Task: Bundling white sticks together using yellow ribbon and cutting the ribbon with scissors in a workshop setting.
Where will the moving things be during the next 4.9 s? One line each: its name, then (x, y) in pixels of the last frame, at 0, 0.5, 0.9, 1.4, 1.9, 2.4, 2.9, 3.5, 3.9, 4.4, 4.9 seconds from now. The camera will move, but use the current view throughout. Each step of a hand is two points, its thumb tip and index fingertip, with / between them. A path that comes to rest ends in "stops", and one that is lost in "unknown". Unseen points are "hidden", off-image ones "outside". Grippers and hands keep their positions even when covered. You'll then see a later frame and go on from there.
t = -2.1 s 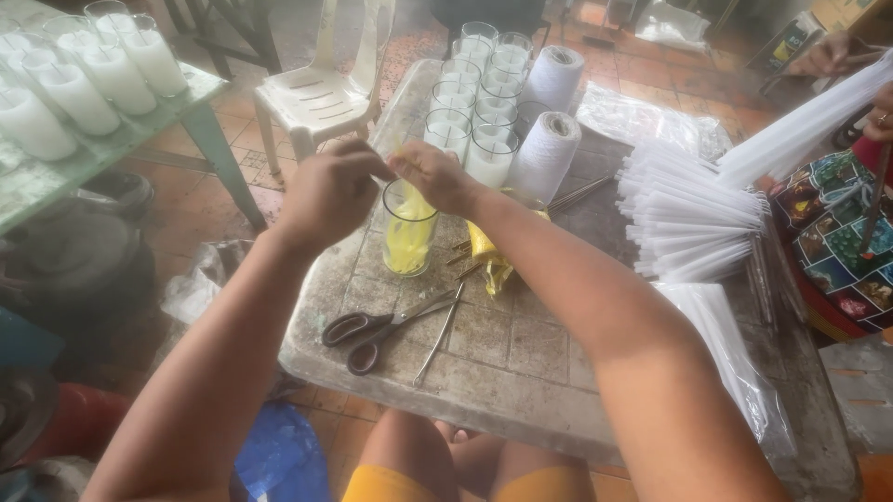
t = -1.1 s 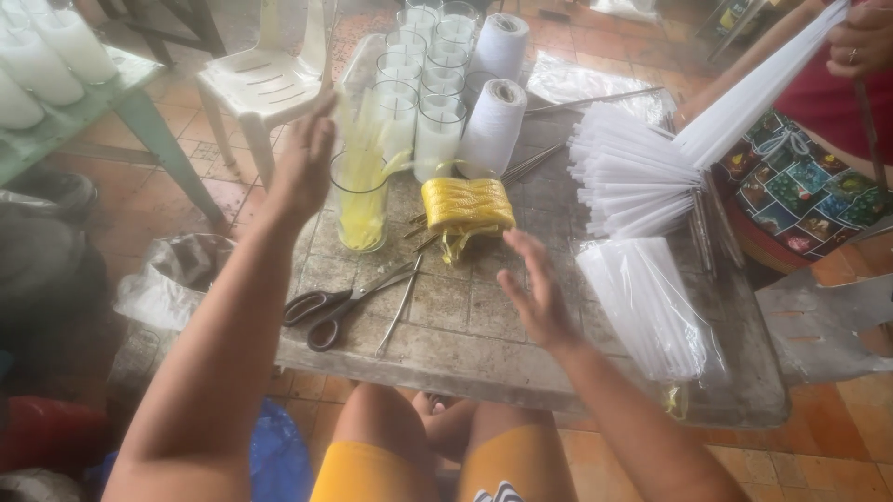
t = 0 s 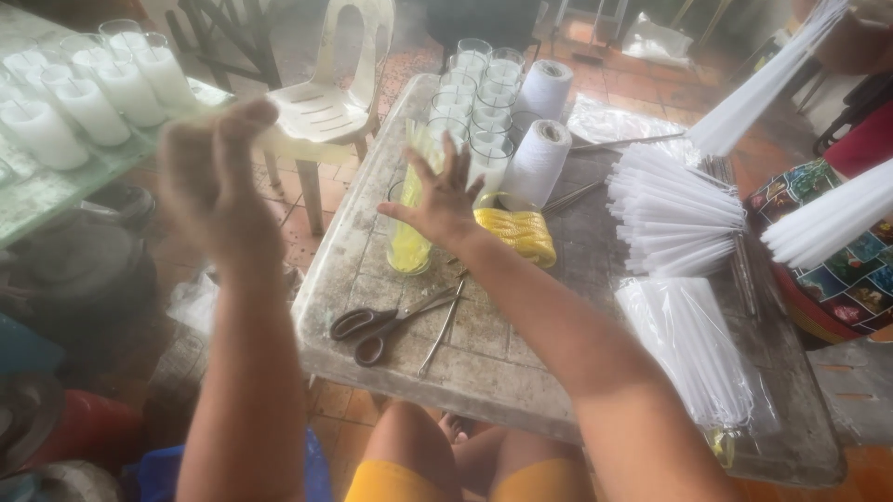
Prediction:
bundle of white sticks in a clear plastic bag: (687, 351) (687, 351) (687, 351) (687, 351) (687, 351) (687, 351) (687, 351) (730, 344) (607, 387) (555, 347) (550, 337)
short strip of yellow ribbon: (276, 142) (465, 395) (523, 420) (506, 431) (427, 311) (433, 308) (471, 339) stops
black-handled scissors: (395, 319) (395, 319) (395, 319) (395, 319) (374, 317) (404, 314) (398, 336) stops
left hand: (251, 118)/(269, 127) (456, 373)/(447, 376) (409, 333)/(405, 311) (475, 430)/(492, 408) (368, 321)/(363, 306) (389, 326)/(390, 315) (616, 402)/(634, 389) (694, 315)/(689, 319) (590, 287)/(588, 295) (545, 391)/(521, 260) (565, 403)/(528, 278)
right hand: (380, 208)/(408, 147) (471, 408)/(446, 404) (516, 395)/(493, 395) (502, 417)/(493, 416) (438, 319)/(441, 314) (446, 322)/(450, 305) (774, 460)/(802, 409) (826, 334)/(828, 341) (737, 311)/(724, 328) (546, 390)/(579, 322) (544, 408)/(582, 294)

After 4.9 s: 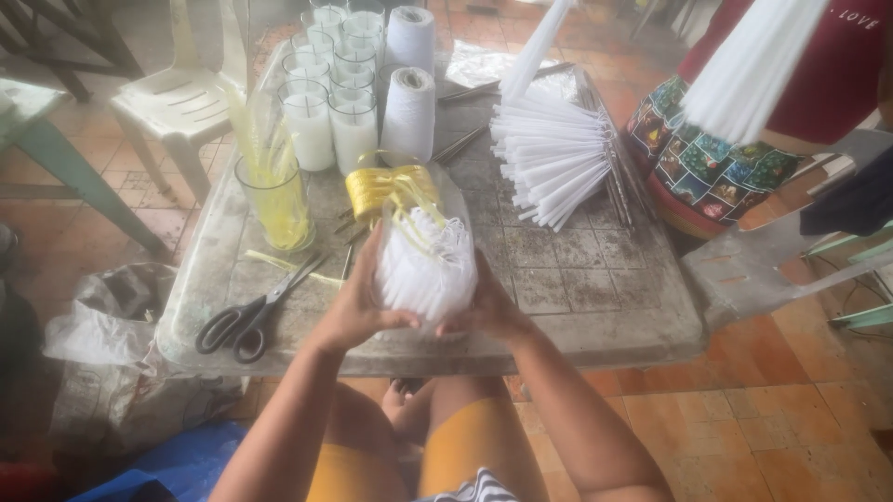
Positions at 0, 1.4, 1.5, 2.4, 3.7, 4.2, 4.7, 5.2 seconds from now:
bundle of white sticks in a clear plastic bag: (426, 268) (429, 288) (427, 286) (426, 293) (425, 296) (422, 297) (423, 296) (434, 303)
left hand: (438, 323)/(389, 213) (427, 176)/(433, 174) (410, 193)/(421, 187) (441, 152)/(443, 158) (423, 192)/(437, 194) (427, 188)/(431, 186) (429, 226)/(430, 210) (456, 296)/(434, 285)
right hand: (419, 332)/(440, 218) (460, 182)/(450, 181) (458, 182)/(449, 177) (444, 185)/(436, 177) (441, 229)/(405, 222) (447, 184)/(434, 180) (436, 201)/(444, 121) (423, 220)/(440, 124)

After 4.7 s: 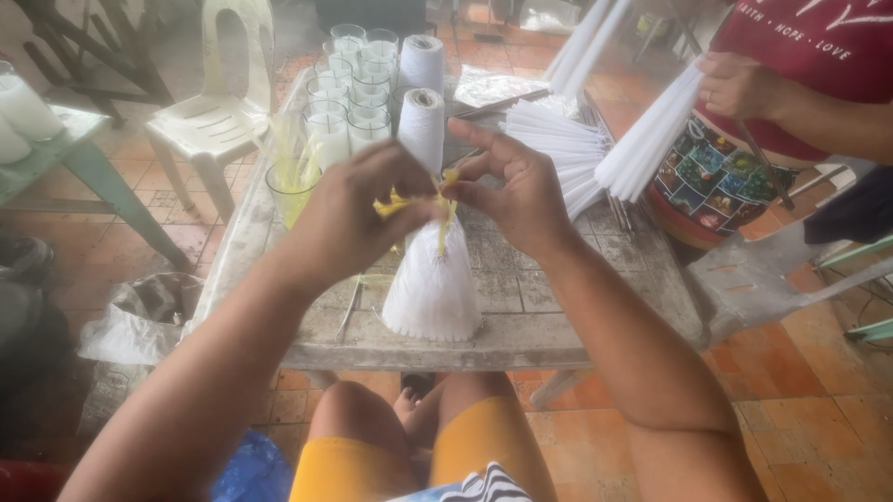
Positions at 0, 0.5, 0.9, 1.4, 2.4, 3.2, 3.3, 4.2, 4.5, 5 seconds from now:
left hand: (436, 215)/(437, 202) (461, 282)/(442, 273) (447, 260)/(430, 242) (442, 267)/(443, 275) (437, 264)/(438, 275) (440, 248)/(427, 246) (439, 248)/(423, 249) (458, 239)/(456, 214) (400, 284)/(381, 196) (465, 265)/(437, 218)
right hand: (442, 196)/(448, 129) (431, 212)/(444, 130) (427, 257)/(428, 173) (428, 236)/(427, 169) (448, 214)/(437, 212) (445, 244)/(447, 220) (465, 271)/(464, 236) (424, 259)/(439, 236) (429, 262)/(442, 231) (440, 246)/(442, 214)

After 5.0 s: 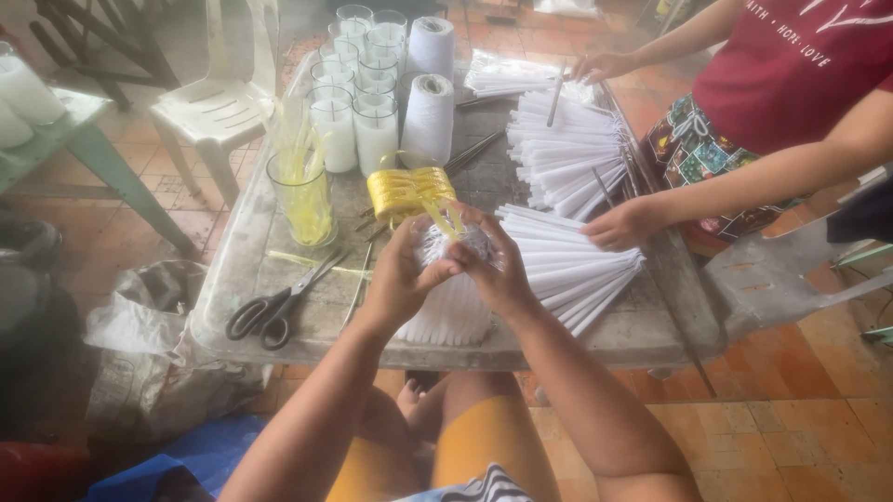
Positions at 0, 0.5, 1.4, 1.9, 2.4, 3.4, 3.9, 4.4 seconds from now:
bundle of white sticks in a clear plastic bag: (445, 296) (447, 293) (438, 300) (421, 300) (423, 289) (427, 289) (425, 290) (434, 296)
left hand: (473, 264)/(444, 212) (460, 235)/(452, 237) (466, 230)/(474, 225) (466, 296)/(458, 210) (466, 252)/(446, 225) (463, 253)/(449, 243) (465, 252)/(463, 243) (474, 233)/(469, 237)
right hand: (447, 244)/(450, 209) (456, 240)/(448, 220) (418, 252)/(426, 236) (409, 236)/(400, 227) (458, 259)/(470, 203) (463, 242)/(458, 210) (443, 229)/(441, 220) (421, 283)/(409, 242)

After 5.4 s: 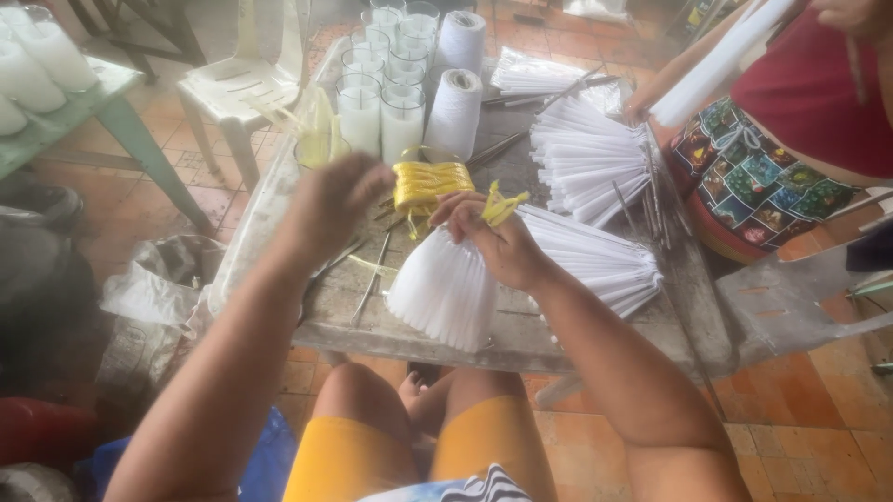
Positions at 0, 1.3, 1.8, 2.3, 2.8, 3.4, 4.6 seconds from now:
left hand: (398, 176)/(397, 179) (492, 236)/(495, 221) (478, 216)/(496, 196) (469, 211)/(457, 205) (451, 167)/(462, 162) (471, 159)/(468, 145) (347, 252)/(357, 241)
right hand: (460, 214)/(449, 246) (467, 269)/(478, 174) (435, 251)/(417, 249) (428, 241)/(428, 254) (425, 255)/(429, 255) (427, 229)/(426, 232) (437, 222)/(442, 250)

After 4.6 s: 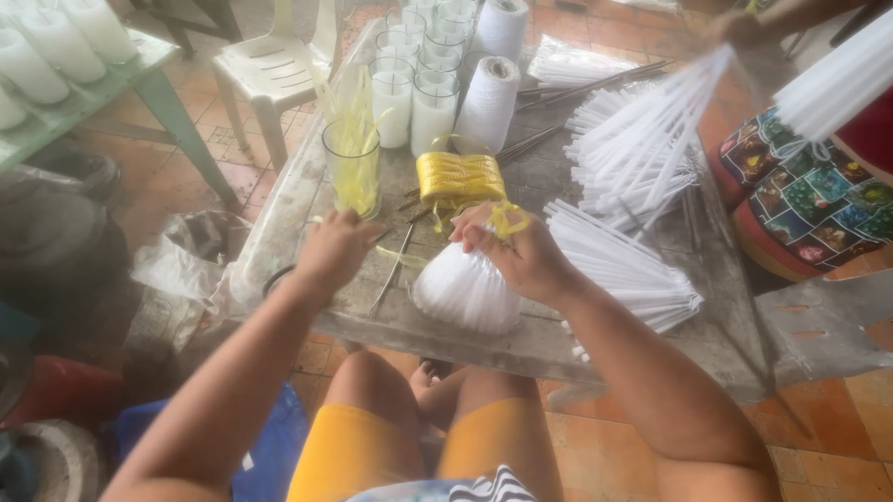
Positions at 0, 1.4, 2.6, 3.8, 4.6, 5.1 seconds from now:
bundle of white sticks in a clear plastic bag: (467, 286) (461, 285) (445, 284) (462, 286) (458, 283) (479, 284)
short strip of yellow ribbon: (380, 250) (428, 222) (421, 235) (462, 199) (450, 189) (448, 231)
left hand: (371, 245)/(381, 235) (419, 240)/(430, 197) (399, 240)/(400, 250) (472, 192)/(497, 199) (444, 182)/(461, 195) (480, 278)/(483, 280)
right hand: (468, 225)/(470, 254) (463, 217)/(471, 249) (440, 232)/(461, 236) (435, 256)/(451, 246) (433, 230)/(461, 229) (444, 207)/(472, 215)

